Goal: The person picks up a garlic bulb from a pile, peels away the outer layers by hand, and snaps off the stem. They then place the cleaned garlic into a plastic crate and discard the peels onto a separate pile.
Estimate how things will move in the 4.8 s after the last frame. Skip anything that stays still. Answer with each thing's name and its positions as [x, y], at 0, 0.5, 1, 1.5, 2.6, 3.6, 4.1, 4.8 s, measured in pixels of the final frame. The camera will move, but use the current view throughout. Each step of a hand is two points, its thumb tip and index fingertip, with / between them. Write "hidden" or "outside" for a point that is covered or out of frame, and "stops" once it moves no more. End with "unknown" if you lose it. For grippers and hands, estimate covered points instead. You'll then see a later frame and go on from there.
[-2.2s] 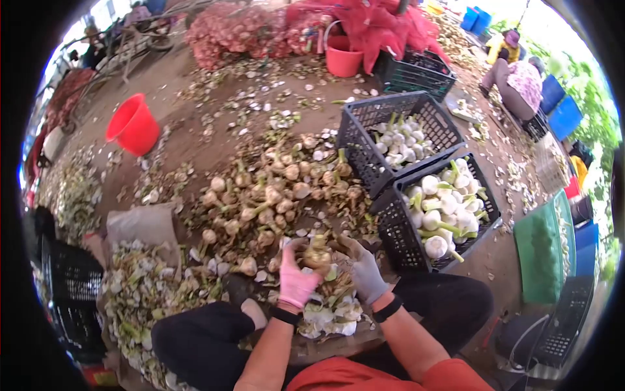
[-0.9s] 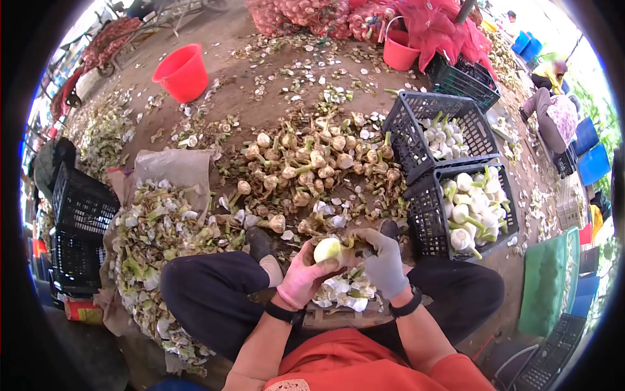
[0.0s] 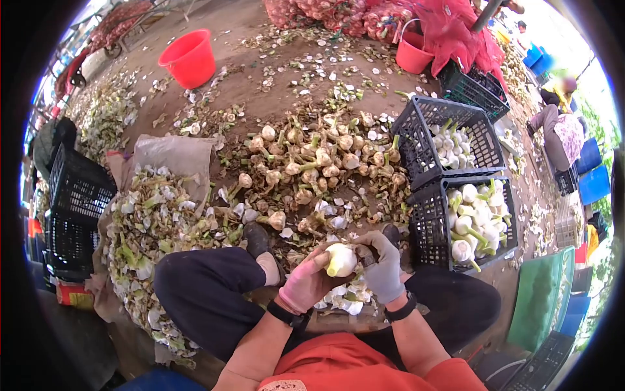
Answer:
garlic bulb with short stem: [340, 260] [339, 251] [507, 210] hidden hidden hidden hidden hidden
large garlic bulb with long green stem: [276, 220] [276, 220] [311, 214] [367, 204] [341, 240] [354, 257] [503, 224] [460, 227]
left hand: [325, 254]/[341, 242] [350, 260]/[336, 223] [284, 230]/[282, 211] [373, 219]/[362, 189] [328, 238]/[339, 227] [352, 275]/[351, 240] [356, 211]/[352, 200] [351, 166]/[342, 154]
right hand: [359, 246]/[357, 243] [358, 248]/[355, 224] [501, 208]/[508, 205] [409, 216]/[404, 206] [368, 252]/[366, 226] [381, 232]/[381, 201] [499, 219]/[504, 209] [373, 196]/[366, 192]

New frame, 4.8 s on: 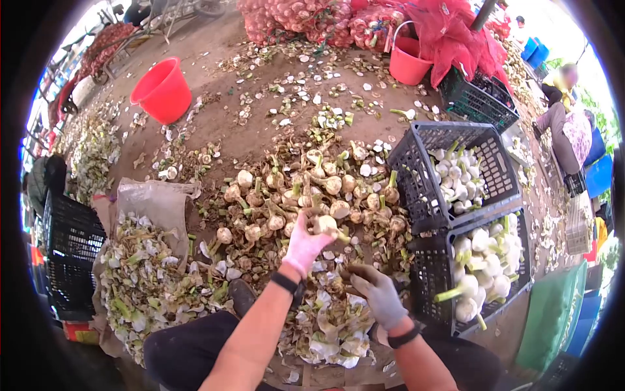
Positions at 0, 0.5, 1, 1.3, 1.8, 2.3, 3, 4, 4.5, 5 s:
garlic bulb with green stem: [325, 227] [343, 326] [315, 343] [315, 345] [308, 351] [307, 328] [460, 213] hidden hidden hidden
garlic bulb with long stem: hidden hidden hidden hidden hidden hidden hidden [310, 322] [307, 347] [298, 337]
left hand: [334, 234]/[323, 216] [343, 336]/[333, 320] [325, 360]/[301, 329] [314, 369]/[307, 327] [282, 331]/[307, 324] [279, 334]/[281, 318] [300, 311]/[292, 291] [316, 336]/[303, 307] [318, 361]/[299, 333] [284, 342]/[295, 321]
right hand: [359, 276]/[352, 267] [362, 316]/[351, 292] [333, 344]/[326, 323] [339, 341]/[331, 326] [345, 350]/[332, 337] [348, 316]/[340, 308] [448, 227]/[433, 215] [325, 325]/[323, 297] [321, 342]/[316, 325] [336, 338]/[328, 325]

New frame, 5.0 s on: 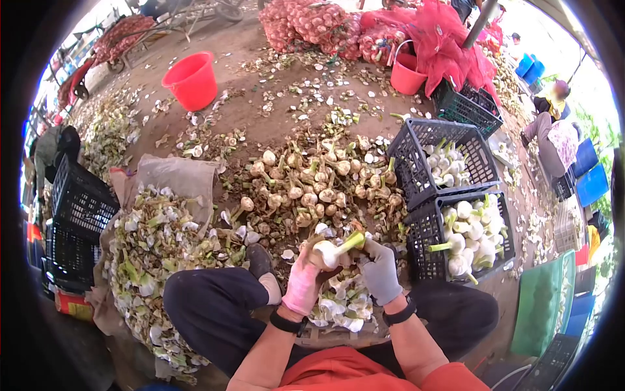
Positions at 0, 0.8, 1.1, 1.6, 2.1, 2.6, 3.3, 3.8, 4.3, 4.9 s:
garlic bulb with long stem: [326, 254] [347, 258] [352, 265] [352, 260] [495, 213] hidden hidden hidden hidden hidden
garlic bulb with green stem: hidden hidden hidden hidden [311, 195] [325, 198] [344, 253] [337, 249] [362, 264] [357, 260]
left hand: [318, 252]/[324, 242] [349, 271]/[344, 246] [335, 260]/[355, 255] [347, 262]/[348, 243] [317, 209]/[306, 197] [327, 202]/[319, 196] [357, 270]/[340, 238] [339, 250]/[333, 237] [349, 271]/[357, 257] [343, 261]/[357, 254]
right hand: [356, 257]/[350, 245] [363, 254]/[358, 244] [370, 253]/[367, 251] [369, 270]/[365, 252] [489, 211]/[501, 201] [389, 222]/[386, 215] [361, 246]/[356, 237] [364, 264]/[359, 248] [378, 247]/[375, 233] [378, 267]/[373, 252]

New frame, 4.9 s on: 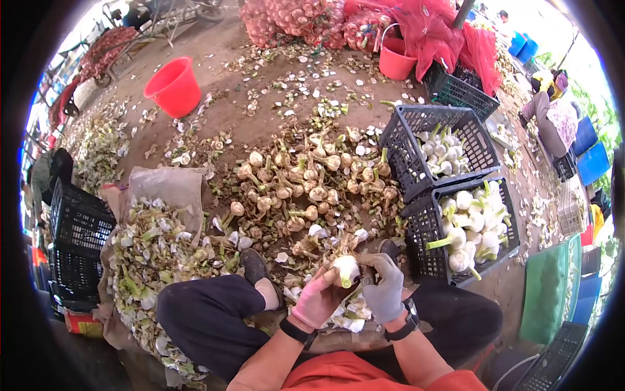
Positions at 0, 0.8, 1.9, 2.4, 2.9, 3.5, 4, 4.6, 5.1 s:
garlic bulb with green stem: [345, 269] [395, 239] [506, 195] stops
garlic bulb with slender stem: [296, 223] [296, 223] [352, 243] [340, 260] [327, 258] [337, 270] [342, 289] [348, 272] [514, 213]
left hand: [330, 271]/[346, 260] [369, 237]/[363, 230] [360, 251]/[347, 226] [334, 274]/[337, 254] [336, 280]/[320, 253] [329, 295]/[329, 265] [324, 283]/[348, 279] [354, 272]/[343, 254] [302, 231]/[281, 223]
right hand: [369, 274]/[362, 258] [403, 248]/[407, 225] [362, 230]/[366, 215] [363, 268]/[356, 249] [362, 278]/[352, 263] [368, 280]/[355, 261] [360, 263]/[358, 258] [352, 287]/[352, 258] [516, 220]/[526, 210]

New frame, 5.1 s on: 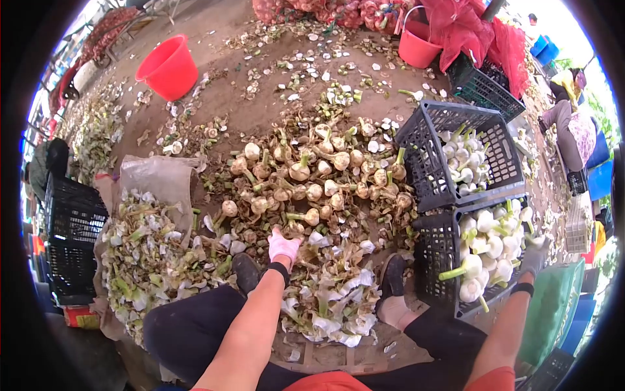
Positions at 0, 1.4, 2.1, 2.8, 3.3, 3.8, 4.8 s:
garlic bulb with thick stem: hidden [341, 320] [324, 311] [354, 329] [346, 353] [343, 354] [533, 235]
left hand: [301, 240]/[278, 228] [349, 334]/[337, 300] [310, 296]/[323, 287] [347, 354]/[353, 317] [342, 368]/[352, 312] [350, 366]/[345, 303] [341, 243]/[341, 232]
right hand: [533, 247]/[544, 238] [353, 314]/[352, 293] [364, 322]/[355, 308] [365, 295]/[364, 284] [383, 305]/[385, 284] [350, 345]/[346, 337] [526, 239]/[540, 230]

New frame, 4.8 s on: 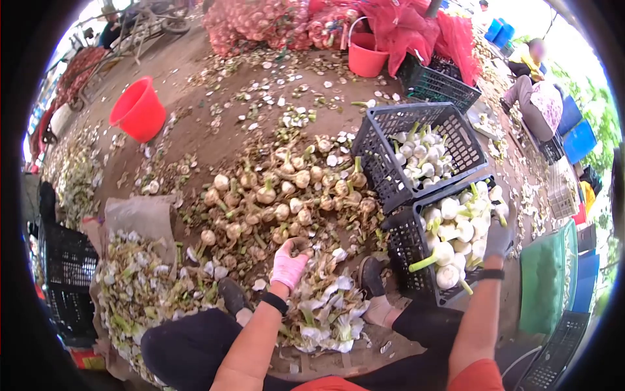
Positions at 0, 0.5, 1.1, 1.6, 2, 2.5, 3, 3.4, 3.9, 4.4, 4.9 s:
large garlic bulb with green stem: [357, 179] [358, 174] [319, 233] [310, 307] [299, 332] [283, 346] [285, 333] [279, 335] [284, 339] [262, 331] [265, 314]
left hand: [309, 253]/[307, 242] [362, 186]/[352, 168] [326, 243]/[313, 224] [318, 316]/[302, 286] [312, 346]/[290, 309] [253, 307]/[259, 297] [285, 322]/[282, 309] [264, 318]/[266, 307] [276, 328]/[278, 312] [233, 306]/[247, 291] [258, 302]/[273, 294]
right hand: [494, 215]/[508, 203] [426, 225]/[438, 203] [428, 226]/[435, 207] [318, 294]/[321, 278] [324, 322]/[315, 312] [316, 350]/[307, 347] [311, 329]/[303, 323] [322, 330]/[318, 324] [305, 331]/[302, 325] [308, 341]/[299, 327] [297, 363]/[286, 362]

